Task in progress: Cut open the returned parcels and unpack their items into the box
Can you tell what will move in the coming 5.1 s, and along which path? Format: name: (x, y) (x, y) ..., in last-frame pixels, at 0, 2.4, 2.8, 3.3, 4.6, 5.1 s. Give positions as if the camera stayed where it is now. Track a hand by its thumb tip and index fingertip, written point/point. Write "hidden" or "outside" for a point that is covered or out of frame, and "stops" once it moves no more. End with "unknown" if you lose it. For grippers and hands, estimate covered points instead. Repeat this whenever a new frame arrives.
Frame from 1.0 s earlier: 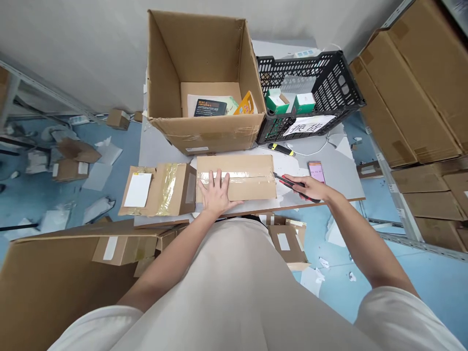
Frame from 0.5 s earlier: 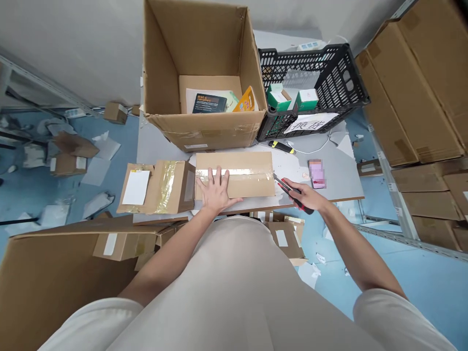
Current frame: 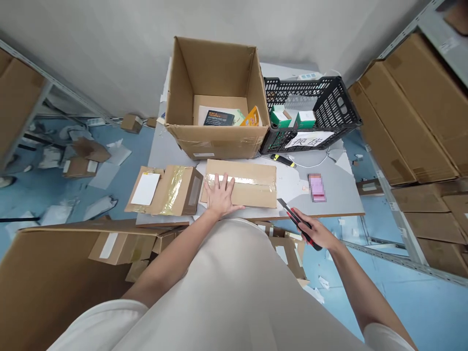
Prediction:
red and black utility knife: (301, 226) (294, 197) (282, 163) (288, 195) (286, 192) (284, 205)
left hand: (245, 205)/(234, 180) (220, 164)/(215, 165) (208, 186)/(199, 184) (238, 200)/(227, 170) (239, 200)/(231, 175) (237, 199)/(233, 185)
right hand: (299, 221)/(295, 206) (296, 195)/(295, 193) (282, 163)/(281, 161) (286, 194)/(286, 182) (287, 198)/(289, 190) (269, 176)/(273, 161)

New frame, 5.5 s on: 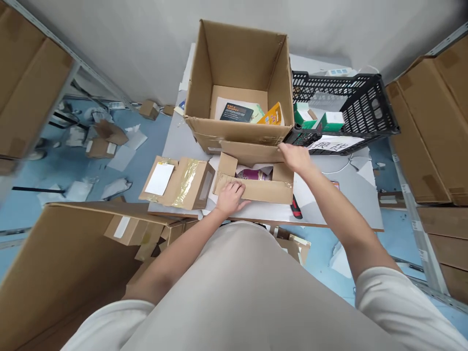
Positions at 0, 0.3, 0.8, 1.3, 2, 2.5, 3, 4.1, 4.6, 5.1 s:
long cardboard parcel with clear tape: (254, 175) (253, 177) (249, 185) (253, 184) (253, 187) (252, 180) (249, 176) (218, 188) (242, 209) (242, 209)
magenta cartoon book: (252, 175) (252, 175) (252, 175) (252, 175) (252, 175) (252, 175) (237, 179) (236, 211) (281, 216) hidden
white foam wrapping sheet: (264, 171) (264, 171) (264, 171) (264, 171) (264, 171) (264, 171) (252, 176) (271, 184) (268, 163) (234, 146)
left hand: (249, 202)/(247, 187) (246, 202)/(241, 178) (226, 172)/(227, 162) (255, 192)/(251, 183) (225, 193)/(228, 149) (226, 193)/(227, 149) (226, 196)/(225, 152) (235, 175)/(216, 140) unknown
right hand: (277, 153)/(278, 151) (273, 161)/(267, 156) (276, 216)/(271, 214) (265, 190)/(264, 193) (280, 207)/(284, 170) (273, 199)/(270, 169) (262, 201)/(258, 171) (303, 165)/(296, 151) (326, 153)/(333, 133) (294, 170)/(295, 142)

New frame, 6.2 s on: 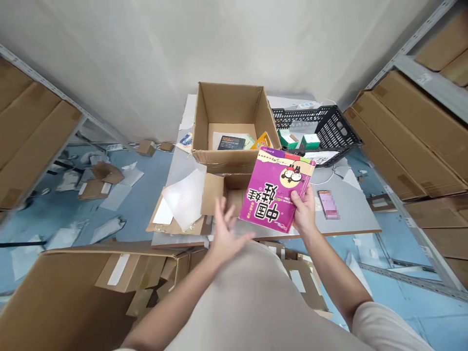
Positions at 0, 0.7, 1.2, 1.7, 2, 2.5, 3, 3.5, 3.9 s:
magenta cartoon book: (277, 190) (249, 189) (259, 182) (293, 209) (261, 184) (265, 188) (279, 194) (259, 183) (256, 192)
left hand: (249, 232)/(225, 199) (221, 181)/(218, 175) (244, 205)/(245, 197) (261, 218)/(271, 210) (225, 207)/(248, 198) (241, 212)/(246, 205) (251, 213)/(256, 214) (226, 214)/(236, 201) (225, 209)/(232, 207)
right hand: (293, 192)/(299, 180) (278, 201)/(279, 187) (283, 203)/(281, 195) (291, 159)/(275, 162) (291, 155)/(287, 157) (295, 154)/(287, 154) unknown

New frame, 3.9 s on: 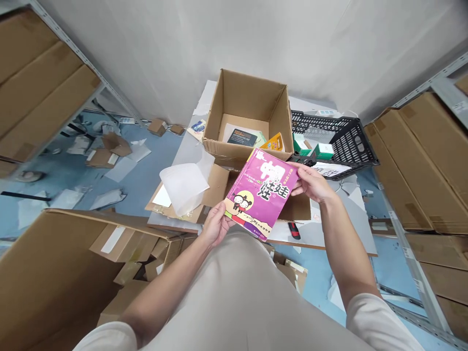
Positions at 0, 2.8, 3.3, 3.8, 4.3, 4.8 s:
long cardboard parcel with clear tape: (225, 185) outside (330, 330) hidden hidden hidden
red and black utility knife: (294, 230) (294, 230) (294, 230) (295, 220) stops
magenta cartoon book: (261, 193) hidden hidden (273, 144) stops
white foam wrapping sheet: (184, 187) (353, 272) (362, 310) hidden hidden hidden
small cardboard parcel with yellow tape: (192, 214) hidden hidden (222, 199) (191, 197) (200, 197)
left hand: (227, 203)/(234, 203) (351, 316)/(349, 296) (337, 293)/(342, 288) (229, 217)/(218, 205) (169, 211)/(180, 209) (180, 206)/(190, 203)
right hand: (296, 170)/(285, 166) outside outside (300, 227)/(297, 219) (204, 190)/(204, 175) (224, 195)/(227, 181)

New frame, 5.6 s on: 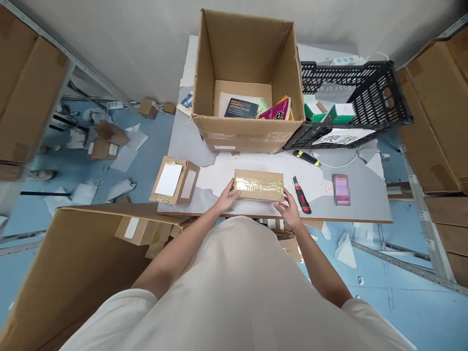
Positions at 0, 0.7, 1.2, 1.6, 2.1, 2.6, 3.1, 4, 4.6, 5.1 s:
left hand: (242, 192)/(235, 177) (237, 191)/(236, 187) (233, 198)/(233, 189) (237, 201)/(235, 192) (233, 183)/(234, 187) (232, 201)/(232, 188) (234, 183)/(233, 191) (235, 203)/(235, 196) (238, 185)/(234, 190) (242, 189)/(229, 176)
right hand: (275, 204)/(284, 187) (279, 191)/(276, 186) (282, 199)/(279, 190) (275, 204)/(275, 194) (279, 183)/(275, 189) (277, 200)/(276, 188) (275, 184)/(276, 192) (274, 205)/(272, 198) (278, 182)/(276, 192) (294, 197)/(302, 187)

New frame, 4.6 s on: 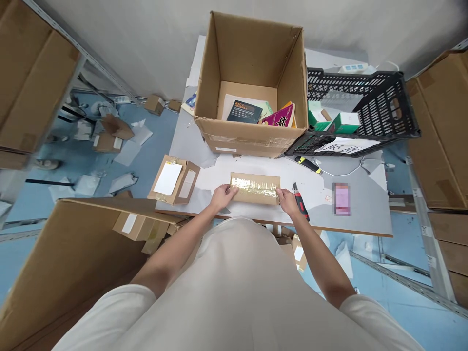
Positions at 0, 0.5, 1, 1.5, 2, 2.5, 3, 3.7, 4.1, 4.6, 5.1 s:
red and black utility knife: (301, 202) (298, 198) (268, 184) (248, 186) (244, 186) (252, 187) (279, 191) (299, 202) (296, 202) (298, 215) (298, 217)
left hand: (237, 189)/(233, 194) (241, 193)/(229, 179) (243, 205)/(250, 200) (245, 204)/(250, 199) (243, 201)/(250, 198) (244, 201)/(249, 198) (243, 201)/(249, 198) (251, 203)/(248, 185) (250, 201)/(247, 175) (251, 201)/(247, 174) (254, 198)/(244, 171)
right hand: (278, 188)/(276, 198) (293, 204)/(302, 194) (272, 191)/(265, 177) (257, 189)/(242, 184) (254, 191)/(241, 186) (258, 193)/(245, 187) (289, 194)/(274, 189) (299, 205)/(296, 191) (292, 202)/(289, 191) (292, 211)/(289, 198) (294, 216)/(298, 205)

